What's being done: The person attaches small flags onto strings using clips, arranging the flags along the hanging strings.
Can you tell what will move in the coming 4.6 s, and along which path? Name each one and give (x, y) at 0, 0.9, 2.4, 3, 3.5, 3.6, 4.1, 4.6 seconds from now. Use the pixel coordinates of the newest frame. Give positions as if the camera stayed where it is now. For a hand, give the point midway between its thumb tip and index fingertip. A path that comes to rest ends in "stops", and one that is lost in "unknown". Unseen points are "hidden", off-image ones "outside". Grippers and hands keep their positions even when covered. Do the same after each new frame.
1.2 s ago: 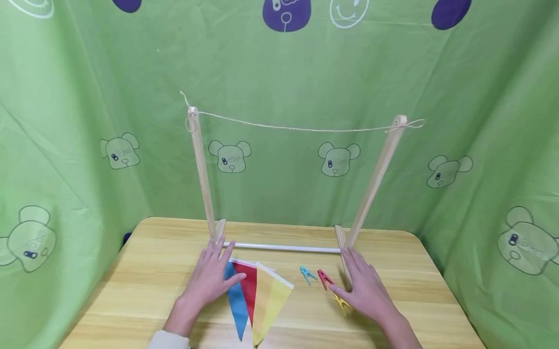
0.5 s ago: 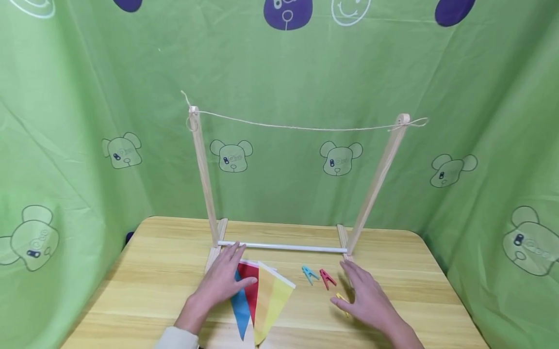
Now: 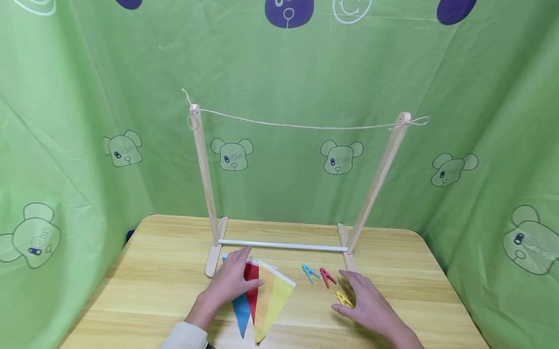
left hand: (271, 261) (279, 263) (282, 268) (281, 266) (280, 264) stops
right hand: (348, 284) (348, 298) (353, 302) stops

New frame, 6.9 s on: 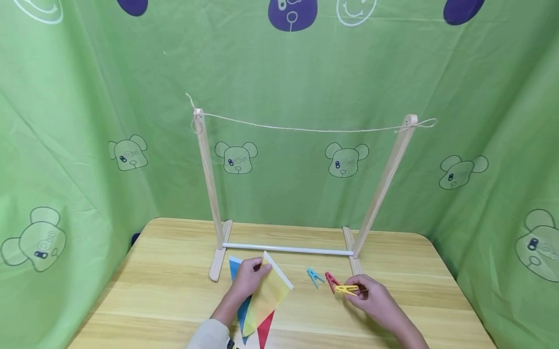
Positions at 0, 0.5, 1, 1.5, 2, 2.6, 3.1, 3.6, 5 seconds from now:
yellow triangular flag: (266, 293) (266, 292) (265, 288) (267, 284) (268, 280) (275, 268) (278, 260) (282, 252) (297, 233)
yellow clothespin: (347, 290) (346, 284) (347, 273) (348, 268) (347, 259) (345, 241) (345, 234) (347, 227) (364, 198)
left hand: (278, 267) (283, 265) (280, 263) (278, 260) (279, 258) (282, 249) (283, 243) (290, 235) (307, 212)
right hand: (357, 289) (359, 284) (361, 272) (361, 267) (361, 259) (362, 241) (362, 235) (364, 227) (382, 197)

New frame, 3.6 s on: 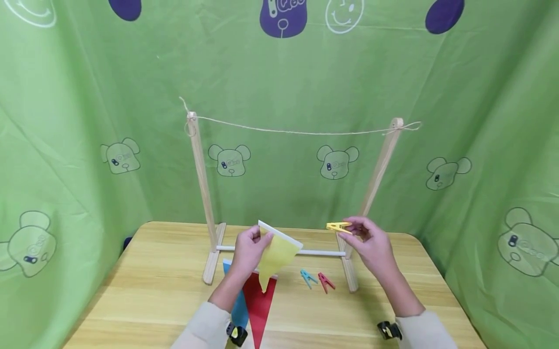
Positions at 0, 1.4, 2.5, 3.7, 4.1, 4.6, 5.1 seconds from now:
yellow triangular flag: (275, 253) (290, 234) (301, 220) (324, 200) (332, 192) (337, 186) (343, 181)
yellow clothespin: (339, 227) (354, 199) (366, 180) (375, 156) (377, 152) (382, 143) (385, 128)
left hand: (283, 236) (299, 213) (310, 198) (330, 176) (337, 168) (342, 163) (344, 158)
right hand: (355, 227) (372, 197) (384, 178) (395, 158) (397, 150) (401, 141) (405, 128)

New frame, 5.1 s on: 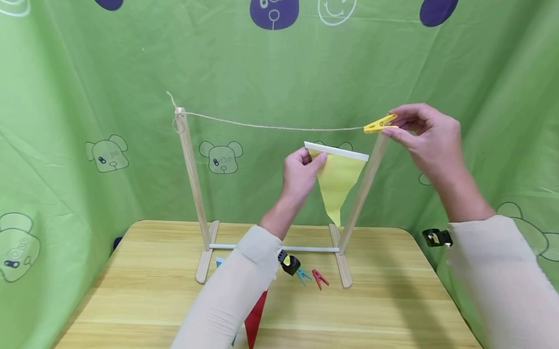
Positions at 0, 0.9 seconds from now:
yellow triangular flag: (337, 178) (348, 169)

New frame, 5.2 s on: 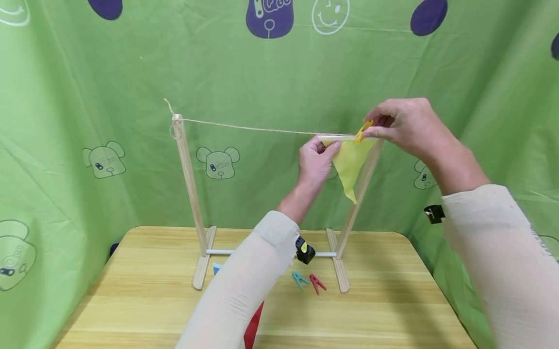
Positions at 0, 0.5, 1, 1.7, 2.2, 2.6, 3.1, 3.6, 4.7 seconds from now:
left hand: (352, 142) (351, 144) (351, 146) (350, 146) (345, 148) (337, 152) (321, 165) (303, 182) (269, 215)
right hand: (377, 131) (376, 130) (375, 130) (377, 127) (380, 128) (382, 138) (383, 163) (378, 191) (348, 230)

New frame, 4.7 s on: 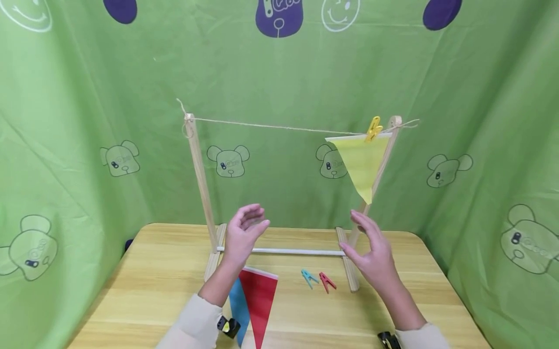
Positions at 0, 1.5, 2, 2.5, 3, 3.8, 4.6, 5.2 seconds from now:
left hand: (279, 213) (261, 254) (259, 261) (257, 263) (257, 267) (258, 269) (259, 271) (261, 272)
right hand: (358, 228) (338, 263) (336, 268) (338, 276) (338, 282) stops

